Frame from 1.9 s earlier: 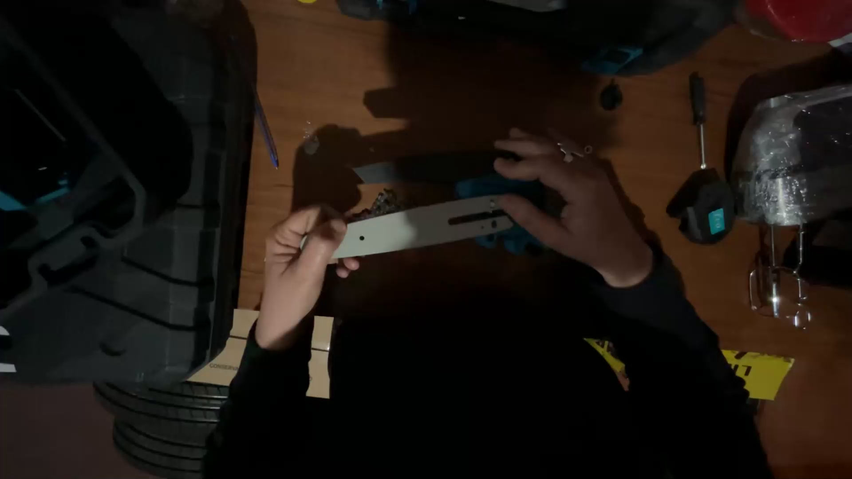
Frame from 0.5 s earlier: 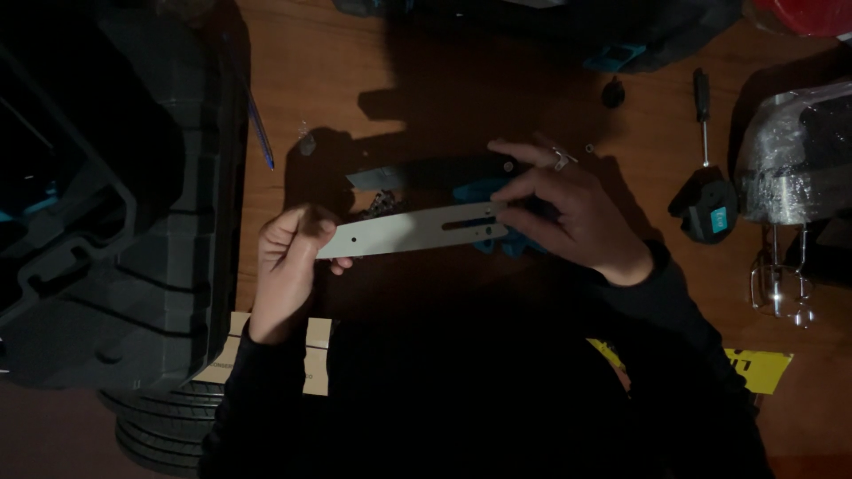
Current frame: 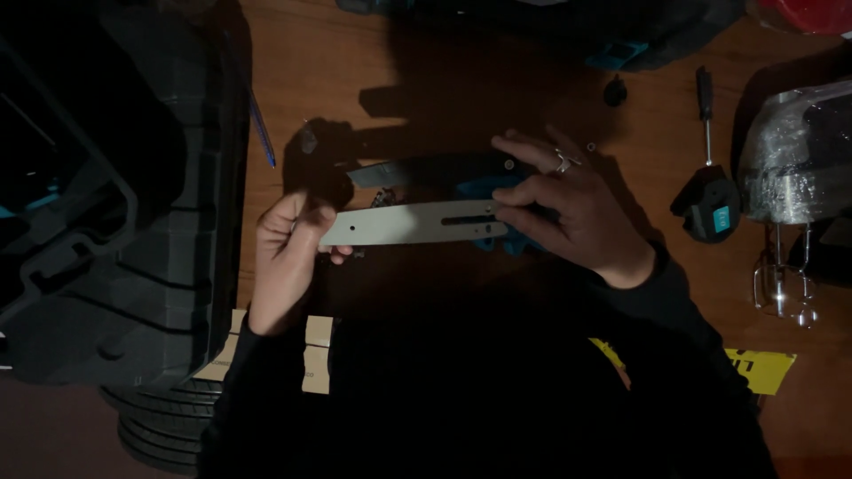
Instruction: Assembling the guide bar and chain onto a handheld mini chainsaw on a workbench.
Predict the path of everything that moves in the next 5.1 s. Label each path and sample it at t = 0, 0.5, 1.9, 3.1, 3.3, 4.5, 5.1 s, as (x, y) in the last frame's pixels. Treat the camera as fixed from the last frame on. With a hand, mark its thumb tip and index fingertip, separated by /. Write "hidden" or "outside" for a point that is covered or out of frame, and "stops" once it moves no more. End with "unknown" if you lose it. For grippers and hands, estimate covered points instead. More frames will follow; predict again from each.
silver guide bar: (399, 224) (403, 231) (480, 181) (543, 189) (538, 193) (491, 179) (452, 151)
blue mini chainsaw body: (522, 226) (525, 228) (570, 185) stops
left hand: (325, 206)/(329, 227) (328, 224)/(339, 235) (419, 235)/(422, 218) (543, 250)/(525, 241) (533, 252)/(520, 238) (456, 229)/(463, 217) (390, 160)/(389, 143)
right hand: (499, 218)/(501, 206) (500, 216)/(503, 199) (560, 119)/(540, 93) (528, 146)/(530, 85) (527, 146)/(529, 85) (557, 116)/(544, 85) (538, 137)/(538, 99)

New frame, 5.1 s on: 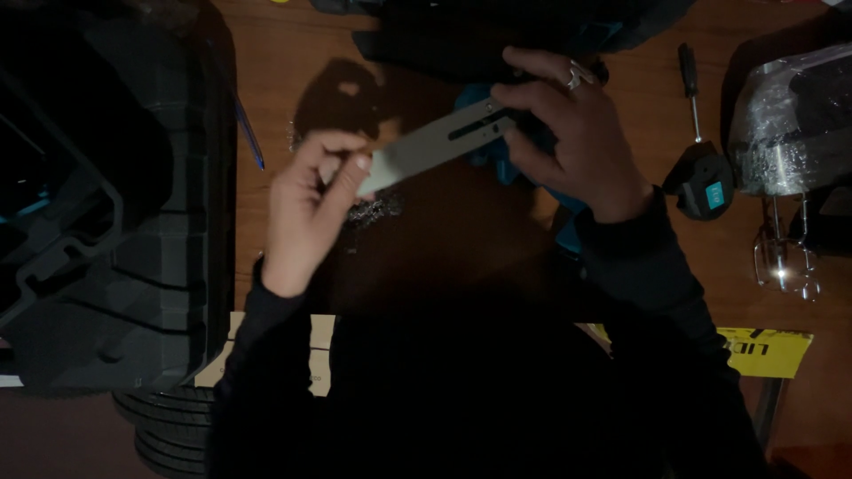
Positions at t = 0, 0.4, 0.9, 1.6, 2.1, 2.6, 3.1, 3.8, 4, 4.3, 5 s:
silver guide bar: (423, 149) (390, 95) (395, 84) (392, 86) (392, 92) (394, 94) (397, 96) (431, 164) (445, 181) (502, 197) (529, 176)
left hand: (365, 162)/(364, 147) (335, 48)/(317, 45) (333, 30)/(333, 44) (323, 42)/(322, 30) (325, 51)/(331, 48) (328, 56)/(335, 67) (324, 56)/(342, 61) (367, 177)/(379, 172) (395, 217)/(408, 205) (496, 268)/(495, 240) (531, 263)/(542, 219)
right hand: (506, 129)/(500, 92) (493, 140)/(501, 99) (493, 135)/(509, 98) (486, 141)/(509, 104) (486, 142)/(506, 106) (487, 140)/(508, 106) (506, 127)/(518, 111) (514, 112)/(518, 102) (521, 106)/(514, 98) (526, 115)/(499, 97) (488, 159)/(517, 77)

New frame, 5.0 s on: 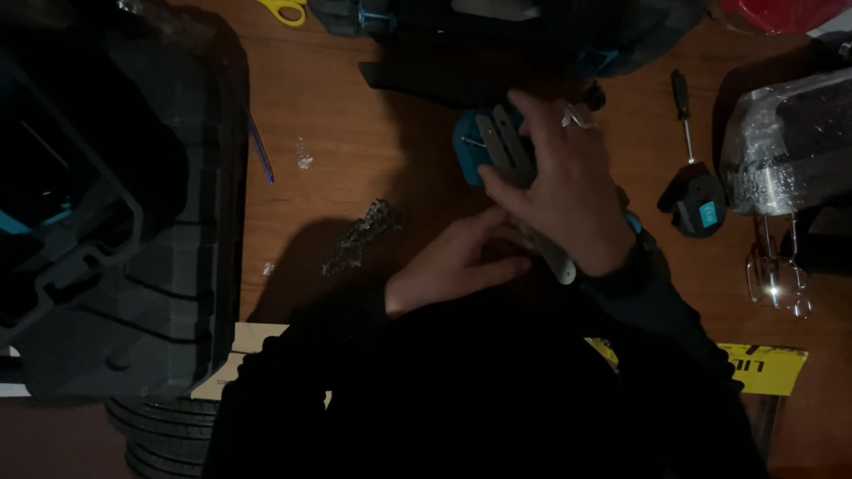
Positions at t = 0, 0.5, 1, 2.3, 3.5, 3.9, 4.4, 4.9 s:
silver guide bar: (522, 186) (517, 177) (534, 147) (411, 172) (411, 137) (409, 132) (414, 131) (403, 129)
left hand: (523, 269)/(534, 228) (479, 206)/(478, 183) (476, 165)/(461, 115) (362, 163)/(364, 159) (366, 122)/(367, 116) (365, 114)/(364, 114) (373, 114)/(373, 113) (363, 105)/(357, 104)
right hand: (483, 170)/(511, 93) (481, 178)/(522, 116) (515, 165)/(512, 106) (504, 165)/(517, 137) (496, 174)/(515, 126) (498, 171)/(509, 125) (503, 164)/(506, 133) (498, 166)/(501, 133)

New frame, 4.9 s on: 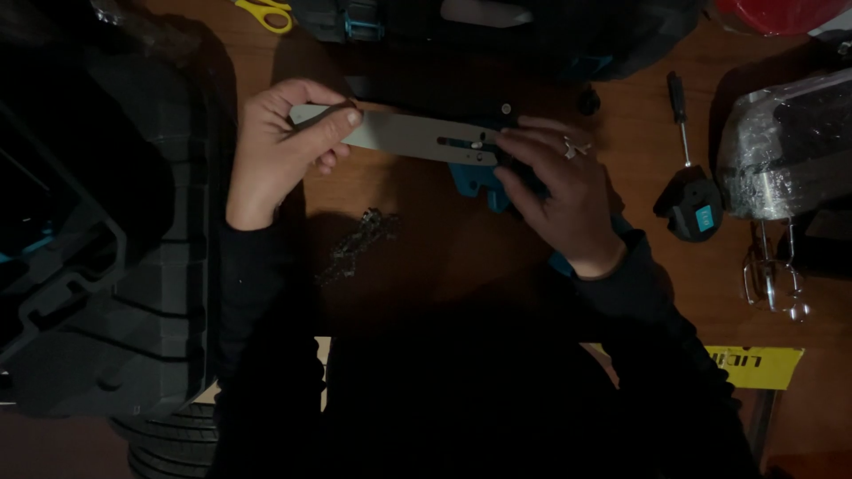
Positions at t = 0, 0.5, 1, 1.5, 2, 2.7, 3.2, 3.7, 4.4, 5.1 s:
silver guide bar: (395, 134) (395, 132) (391, 129) (390, 125) (392, 122) (392, 122) (391, 118) (405, 119) (425, 126) (391, 123)
metal saw chain loop: (359, 239) (359, 239) (359, 239) (359, 239) (359, 239) (372, 235) (375, 217) (397, 162) (457, 108) (353, 131)
left hand: (353, 111)/(347, 109) (350, 109)/(343, 104) (329, 101)/(323, 96) (317, 102)/(317, 97) (313, 123)/(312, 117) (368, 250)/(362, 230) (419, 213)/(418, 191) (409, 160)/(392, 130) (459, 61)/(450, 65) (329, 70)/(305, 73)
right hand: (495, 171)/(497, 137) (491, 175)/(492, 161) (494, 180)/(492, 161) (493, 184)/(490, 162) (495, 187)/(486, 162) (501, 183)/(491, 160) (502, 180)/(492, 158) (505, 182)/(487, 156) (494, 193)/(496, 171) (492, 175)/(502, 164)

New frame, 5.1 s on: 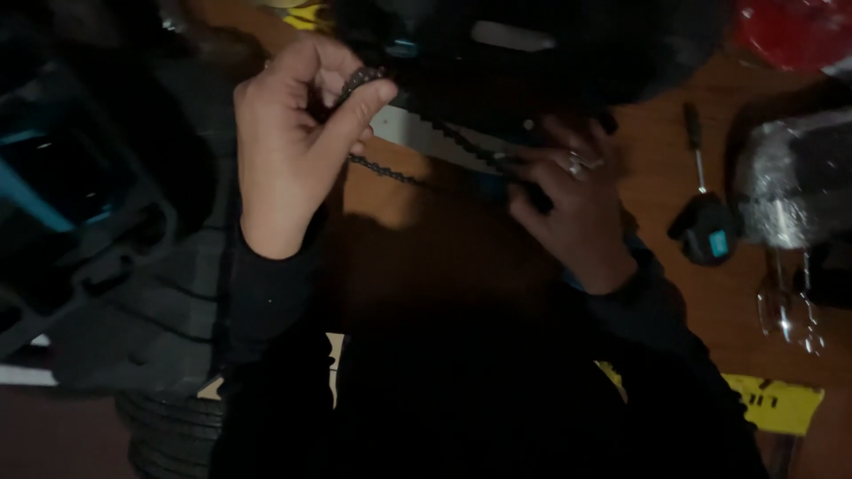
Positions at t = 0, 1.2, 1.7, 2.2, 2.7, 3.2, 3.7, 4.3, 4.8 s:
silver guide bar: (423, 136) (441, 141) stops
metal saw chain loop: (406, 133) (366, 131) (369, 133) (374, 131) stops
left hand: (383, 81)/(362, 82) (321, 90)/(324, 82) (322, 89)/(331, 82) (325, 89)/(334, 83) (330, 90)/(337, 88) (330, 88)/(338, 90) (328, 93)/(336, 88) (322, 89)/(327, 84) (322, 84)/(331, 86)
right hand: (514, 190)/(524, 180) (523, 189)/(534, 177) (528, 185)/(536, 173) (530, 185)/(539, 177) (531, 186)/(539, 175) (532, 183)/(540, 173) (531, 185)/(539, 168) (533, 186)/(540, 175) (534, 186)/(541, 176)

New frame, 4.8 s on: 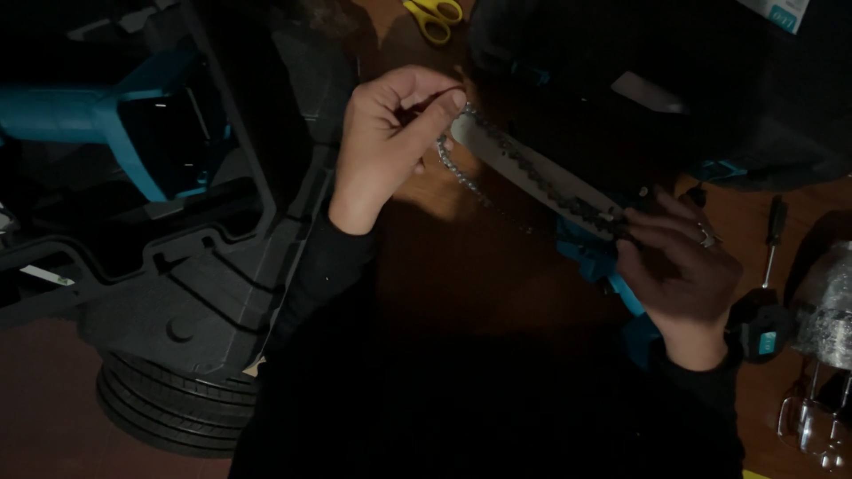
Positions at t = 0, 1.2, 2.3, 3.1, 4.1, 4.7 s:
metal saw chain loop: (515, 165) (515, 167) (515, 168) (518, 172) (528, 181) (536, 177)
left hand: (457, 93)/(461, 95) (455, 93)/(465, 96) (457, 92)/(464, 95) (467, 105)/(469, 100) (469, 125)/(466, 110) (469, 128)/(467, 114)
right hand: (623, 243)/(633, 236) (622, 243)/(633, 230) (624, 244)/(634, 236) (623, 243)/(634, 233) (627, 248)/(639, 233) (646, 243)/(668, 225)

